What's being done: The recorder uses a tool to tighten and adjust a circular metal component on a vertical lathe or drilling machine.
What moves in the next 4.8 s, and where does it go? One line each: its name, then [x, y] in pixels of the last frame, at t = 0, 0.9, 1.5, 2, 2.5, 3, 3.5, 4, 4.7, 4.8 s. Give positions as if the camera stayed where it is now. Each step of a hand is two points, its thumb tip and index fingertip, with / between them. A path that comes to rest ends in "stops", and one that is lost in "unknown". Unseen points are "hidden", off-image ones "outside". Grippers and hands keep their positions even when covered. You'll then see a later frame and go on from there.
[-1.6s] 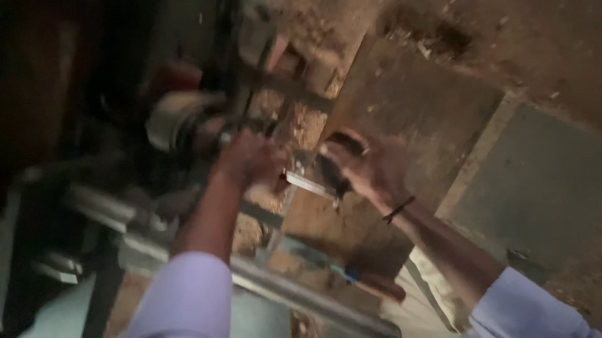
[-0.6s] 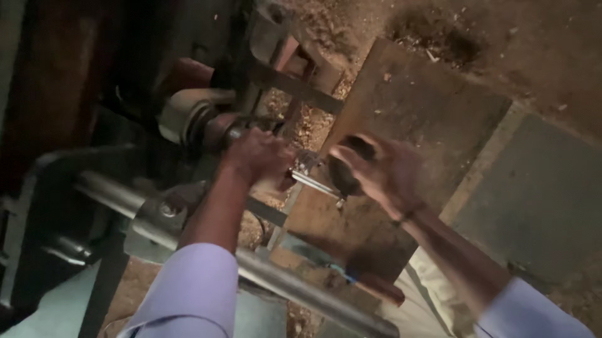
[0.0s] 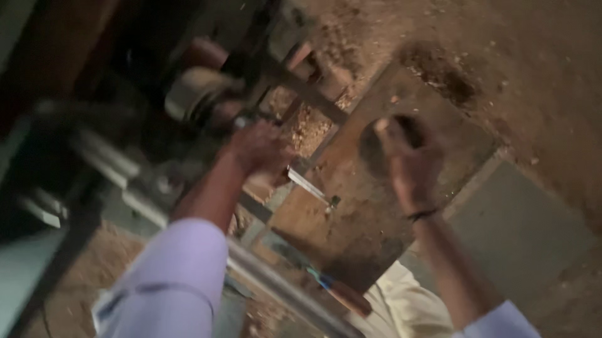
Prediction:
round metal grinding disc: [389, 147] [397, 134] [394, 131] [396, 123] [392, 130] stops
left hand: [272, 181]/[271, 165] [281, 177]/[279, 168] [278, 180]/[289, 163] [281, 172]/[278, 162] [298, 149]/[298, 139] [299, 153]/[297, 137] [289, 161]/[293, 149] [293, 158]/[290, 145] [287, 166]/[291, 152] [288, 167]/[288, 154]
right hand: [385, 120]/[393, 114] [405, 118]/[412, 113] [398, 111]/[405, 112] [398, 107]/[407, 109] [390, 110]/[400, 119] [394, 107]/[412, 121] [392, 110]/[401, 121] stops

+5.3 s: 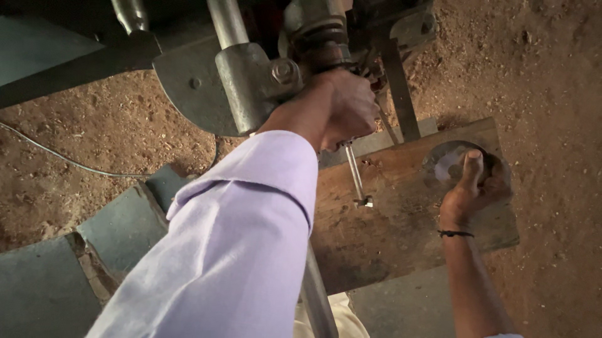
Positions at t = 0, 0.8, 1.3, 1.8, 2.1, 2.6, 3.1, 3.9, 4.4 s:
round metal grinding disc: [455, 169] [456, 169] [451, 170] [451, 173] [452, 168] [451, 173] [424, 204] [417, 211] [405, 192]
left hand: [328, 142]/[333, 122] [326, 144]/[338, 122] [329, 143]/[342, 130] [327, 139]/[345, 129] [327, 145]/[339, 135] [323, 146]/[339, 131] [322, 136]/[336, 127] [330, 147]/[335, 136] [334, 158]/[345, 138]
right hand: [475, 152]/[470, 164] [474, 155]/[469, 171] [471, 154]/[480, 156] [470, 161]/[471, 161] [470, 162]/[478, 153] [471, 156]/[473, 158] [430, 184]/[428, 189] [411, 191]/[420, 184] [396, 166]/[419, 177]

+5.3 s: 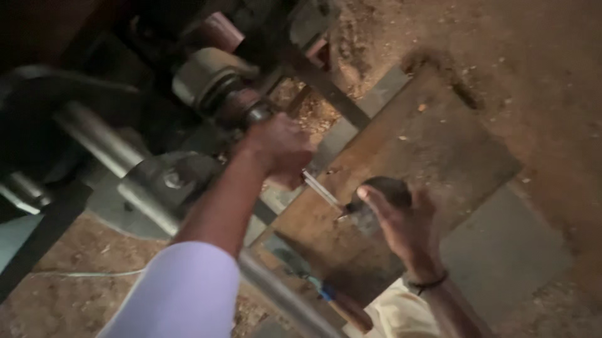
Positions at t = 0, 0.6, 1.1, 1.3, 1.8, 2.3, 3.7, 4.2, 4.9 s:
round metal grinding disc: [381, 206] [376, 193] [373, 208] [352, 185] [379, 213] [355, 179] [354, 178] [367, 201] [368, 197]
left hand: [287, 178]/[288, 159] [280, 179]/[286, 165] [282, 182]/[286, 164] [280, 180]/[285, 168] [287, 180]/[292, 162] [280, 177]/[288, 164] [288, 165]/[293, 155] [286, 174]/[312, 159] [284, 173]/[291, 160]
right hand: [360, 178]/[373, 172] [359, 179]/[380, 171] [354, 193]/[371, 186] [344, 177]/[363, 169] [358, 186]/[373, 176] [346, 168]/[367, 161] [345, 166]/[358, 162] [354, 184]/[367, 173] [354, 184]/[374, 176]

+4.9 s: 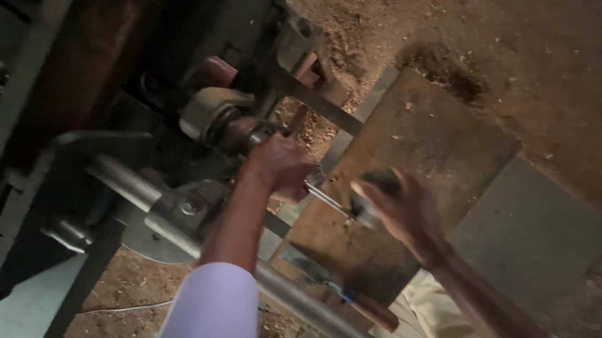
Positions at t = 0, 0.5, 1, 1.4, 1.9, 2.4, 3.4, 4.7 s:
round metal grinding disc: [376, 197] [373, 180] [363, 183] [369, 185] [379, 192] [357, 181] [371, 175] [376, 188]
left hand: [294, 188]/[298, 175] [296, 192]/[296, 178] [298, 191]/[299, 172] [295, 185]/[296, 174] [293, 180]/[298, 173] [295, 184]/[301, 168] [295, 180]/[305, 166] [299, 185]/[307, 166]
right hand: [360, 187]/[378, 176] [357, 173]/[373, 166] [352, 173]/[369, 162] [357, 177]/[376, 170] [360, 178]/[377, 169] [347, 167]/[360, 162] [352, 167]/[367, 157] [362, 178]/[375, 169]

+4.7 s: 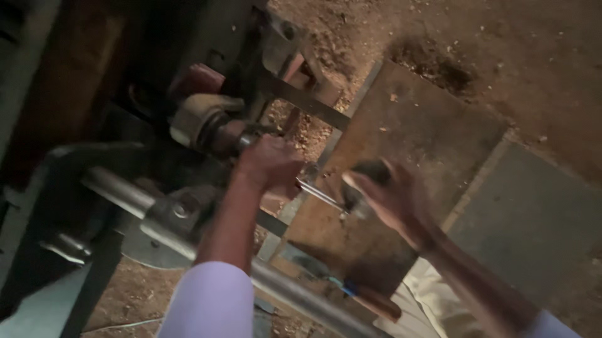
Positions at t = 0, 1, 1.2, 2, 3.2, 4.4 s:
round metal grinding disc: [366, 188] [353, 178] [378, 192] [371, 184] [353, 176] [352, 176]
left hand: [293, 190]/[300, 172] [290, 188]/[292, 176] [290, 189]/[299, 178] [289, 185]/[293, 178] [289, 185]/[287, 172] [289, 185]/[289, 170]
right hand: [352, 179]/[364, 169] [338, 164]/[354, 155] [356, 177]/[371, 170] [351, 175]/[368, 168] [337, 164]/[354, 154] [341, 166]/[354, 158]

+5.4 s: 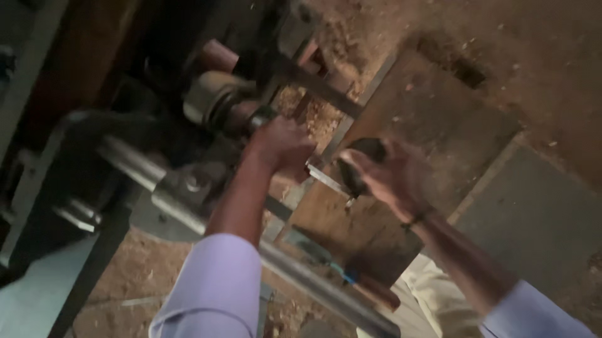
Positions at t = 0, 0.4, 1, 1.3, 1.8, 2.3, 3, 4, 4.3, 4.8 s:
round metal grinding disc: [362, 168] [351, 173] [342, 185] [344, 177] [413, 150] [413, 157] [397, 178] [293, 117] [250, 131] [273, 123]
left hand: [298, 175]/[296, 162] [296, 185]/[294, 169] [264, 201]/[258, 183] [266, 195]/[257, 182] [273, 186]/[271, 168] [273, 184]/[268, 175] [288, 185]/[287, 170] [315, 170]/[325, 154] [330, 166]/[347, 145] [325, 173]/[351, 139]
right hand: [346, 158]/[361, 153] [340, 161]/[359, 160] [328, 171]/[338, 169] [342, 159]/[344, 159] [407, 147]/[382, 137] [411, 148]/[383, 147] [405, 163]/[389, 160] [291, 116]/[281, 133] [242, 132]/[230, 147] [264, 123]/[253, 137]

